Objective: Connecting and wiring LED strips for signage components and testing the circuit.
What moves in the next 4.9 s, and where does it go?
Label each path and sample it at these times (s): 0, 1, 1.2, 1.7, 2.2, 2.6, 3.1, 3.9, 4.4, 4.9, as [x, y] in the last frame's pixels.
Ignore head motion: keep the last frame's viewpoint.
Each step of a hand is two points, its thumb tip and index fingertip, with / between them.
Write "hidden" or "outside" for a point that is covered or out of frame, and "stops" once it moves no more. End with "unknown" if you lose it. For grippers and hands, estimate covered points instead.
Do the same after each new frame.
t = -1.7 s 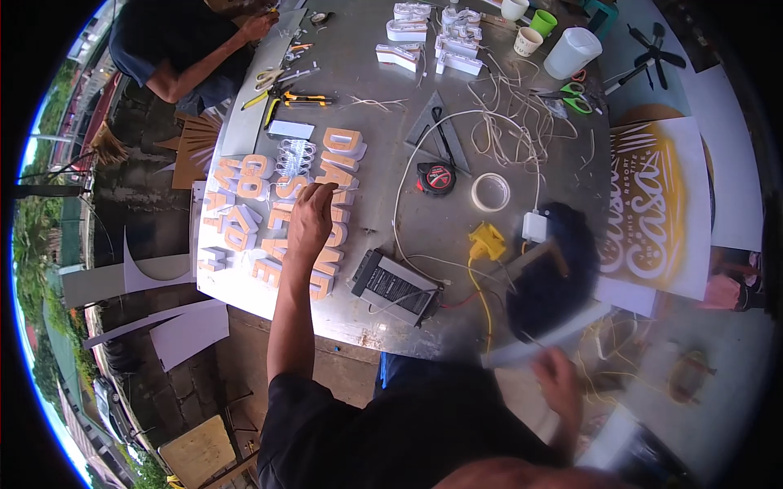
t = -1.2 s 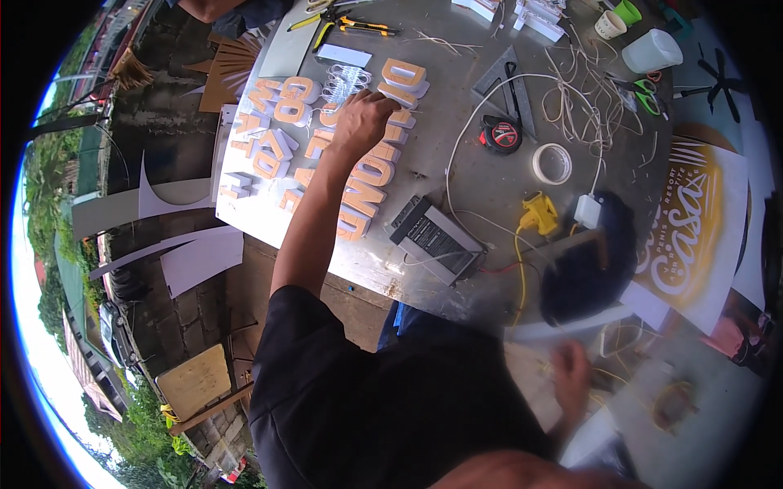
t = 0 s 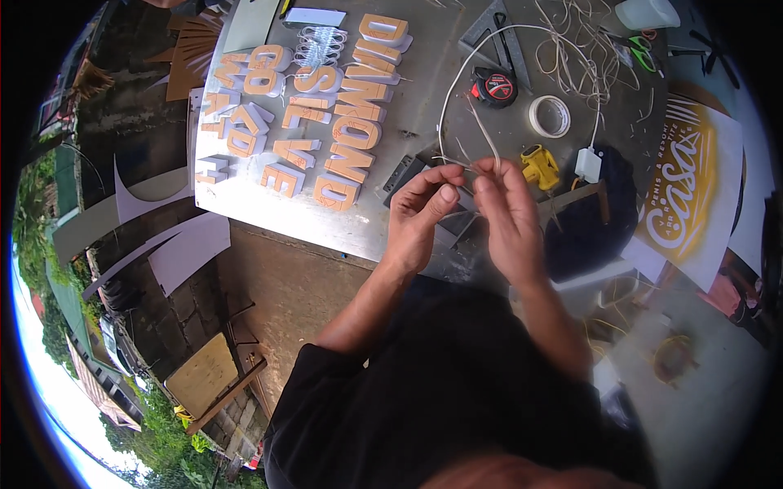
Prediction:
bunch of short white wire pieces: [487, 141] [520, 109] [515, 123] [484, 131] [481, 133] [480, 139] [449, 145] [356, 112] [347, 128] [351, 184]
left hand: [453, 186]/[459, 174] [338, 91]/[344, 95] [334, 93]/[342, 95] [340, 98]/[341, 102] [345, 99]/[354, 90] [347, 107]/[349, 95] [412, 163]/[412, 152] [333, 183]/[340, 178] [332, 179]/[339, 175] [331, 172]/[338, 168]
right hand: [486, 178]/[477, 169] [518, 131]/[512, 129] [514, 144]/[507, 143] [487, 152]/[480, 151] [486, 158]/[480, 157] [490, 162]/[483, 166] [456, 174]/[445, 175] [377, 130]/[372, 119] [370, 134]/[364, 126] [359, 195]/[364, 187]

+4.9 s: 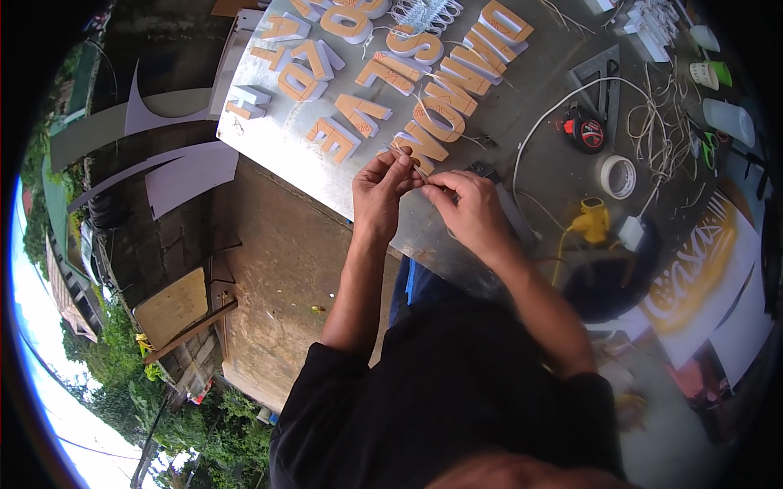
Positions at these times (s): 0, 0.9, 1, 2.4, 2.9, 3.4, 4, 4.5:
bunch of short white wire pieces: [420, 175] [409, 135] [407, 135] hidden hidden hidden hidden hidden
left hand: [402, 154]/[407, 150] [347, 191]/[352, 191] [347, 192]/[351, 193] [538, 357]/[542, 350] [551, 367]/[556, 364] [604, 41]/[626, 12] outside outside
right hand: [427, 191]/[434, 183] [430, 163]/[430, 156] [430, 166]/[431, 157] outside [576, 447]/[592, 433] [555, 381]/[559, 376] [489, 403]/[486, 400] [494, 398]/[492, 395]

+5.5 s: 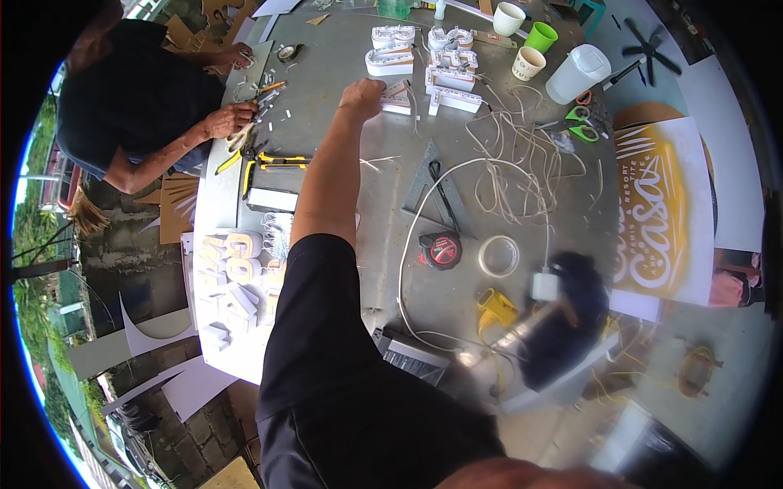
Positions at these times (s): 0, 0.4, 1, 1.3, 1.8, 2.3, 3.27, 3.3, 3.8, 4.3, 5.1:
Y-shaped white backing with LED modules and wire leads: [393, 94] [409, 115] [470, 385] [496, 450] [504, 449] [498, 436] [533, 417] [535, 416] [549, 401] [551, 407] [473, 426]
Y-shaped white letter shell with brown face: [395, 105] [411, 122] [482, 386] [512, 456] [517, 458] [502, 443] [534, 427] [535, 426] [546, 392] [551, 393] [540, 403]
left hand: [373, 100]/[381, 94] [387, 128]/[391, 108] [427, 377]/[445, 354] [473, 456]/[491, 441] [488, 460]/[497, 449] [478, 440]/[484, 429] [516, 420]/[518, 412] [517, 416]/[519, 409] [527, 388]/[525, 379] [532, 393]/[530, 381] [454, 415]/[457, 405]
right hand: [536, 456]/[539, 453] [532, 467]/[533, 465] [532, 409]/[524, 395] [540, 404]/[511, 391] [552, 400]/[535, 395] [537, 409]/[537, 404] [573, 404]/[574, 396] [574, 401]/[575, 394] [574, 370]/[575, 363] [574, 372]/[574, 364] [493, 396]/[488, 393]

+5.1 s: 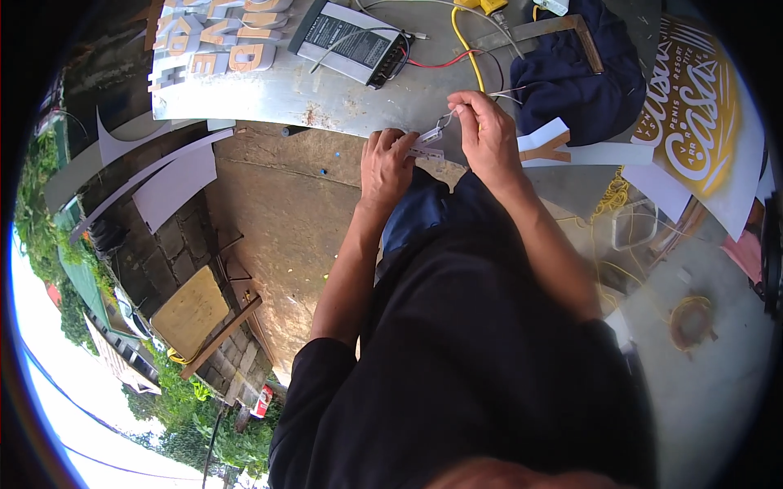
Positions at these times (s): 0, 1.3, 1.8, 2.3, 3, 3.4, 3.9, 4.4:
Y-shaped white backing with LED modules and wire leads: [425, 145] [439, 145] [465, 141] [455, 175] [406, 173] [401, 168] [424, 164] [421, 164]
black and green DC plug with red and black leads: [471, 119] [471, 119] [471, 119] [471, 119] [470, 121] [466, 124] [481, 129] [494, 132]
left hand: [410, 155]/[415, 135] [473, 142]/[470, 128] [463, 156]/[459, 156] [459, 192]/[452, 184] [381, 193]/[380, 189] [375, 192]/[378, 191] [383, 175]/[393, 174] [395, 159]/[410, 165]
right hand: [463, 104]/[457, 98] [463, 162]/[454, 145] [474, 187]/[481, 171] [470, 193]/[465, 184] [484, 121]/[479, 105] [480, 126]/[476, 117] [488, 141]/[476, 124] [500, 144]/[487, 124]

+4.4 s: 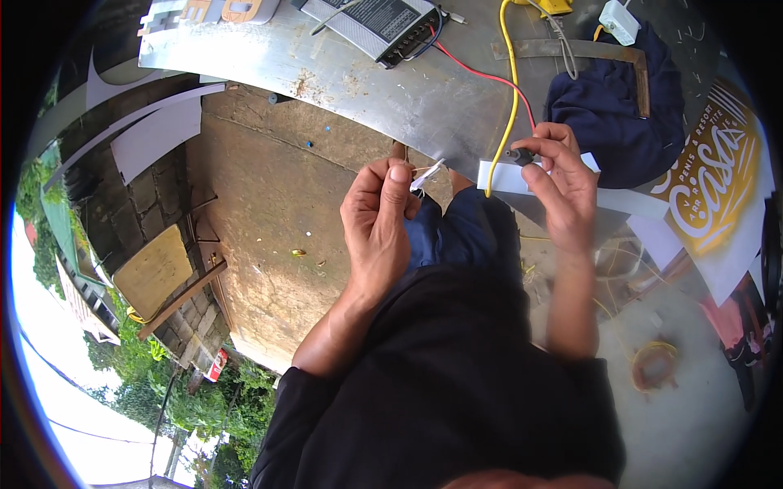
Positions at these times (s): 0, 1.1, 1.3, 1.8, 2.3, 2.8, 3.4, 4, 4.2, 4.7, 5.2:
Y-shaped white backing with LED modules and wire leads: [426, 176] [437, 164] [437, 165] [436, 167] [443, 166] [458, 144] [473, 182] [472, 175] [471, 172] [469, 164] [486, 188]
black and green DC plug with red and black leads: [522, 156] [483, 153] [485, 153] [488, 153] [503, 151] [551, 123] [589, 117] [580, 93] [573, 88] [578, 92] [566, 108]
left hand: [395, 163]/[411, 173] [415, 149]/[420, 165] unknown
right hand: [527, 173]/[518, 145] [495, 167]/[492, 145] [496, 167]/[492, 145] [495, 167]/[494, 146] [507, 166]/[504, 144] [551, 133]/[546, 116] [593, 131]/[585, 105] [587, 107]/[582, 87] [583, 102]/[580, 82] [585, 101]/[580, 84] [573, 117]/[563, 97]

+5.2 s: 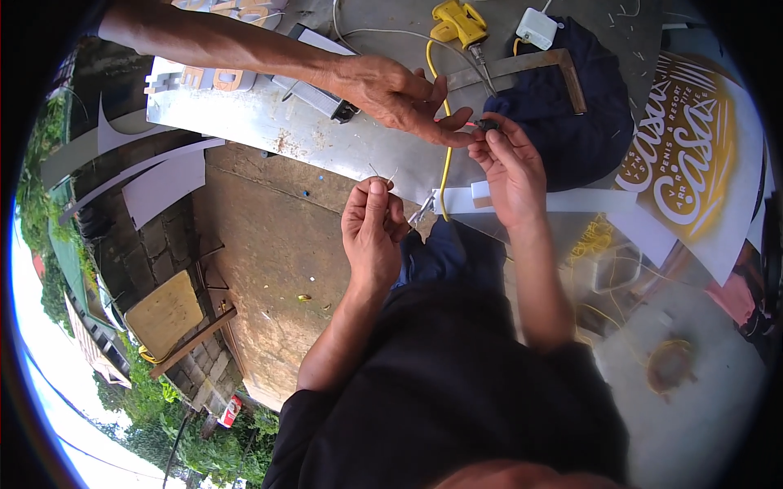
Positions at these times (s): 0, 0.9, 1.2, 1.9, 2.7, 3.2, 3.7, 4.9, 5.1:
Y-shaped white backing with LED modules and wire leads: [423, 209] [425, 190] [419, 184] [397, 173] [373, 162] hidden hidden [410, 118] [409, 125]
black and green DC plug with red and black leads: [486, 126] [484, 129] [470, 133] [434, 121] [458, 134] [462, 130] [467, 128] [467, 128] hidden
left hand: [375, 182]/[388, 186] [388, 173]/[401, 180] [390, 156]/[401, 163] [365, 117]/[374, 122] [391, 122]/[396, 123] [385, 116]/[386, 117] [390, 117]/[397, 122] [389, 118]/[395, 115] [400, 139]/[404, 133]
right hand: [494, 132]/[487, 116] [494, 131]/[482, 116] [480, 135]/[479, 117] [457, 130]/[462, 118] [476, 146]/[474, 131] [481, 140]/[469, 126] [478, 138]/[496, 123] [421, 147]/[424, 137] [465, 145]/[472, 119]

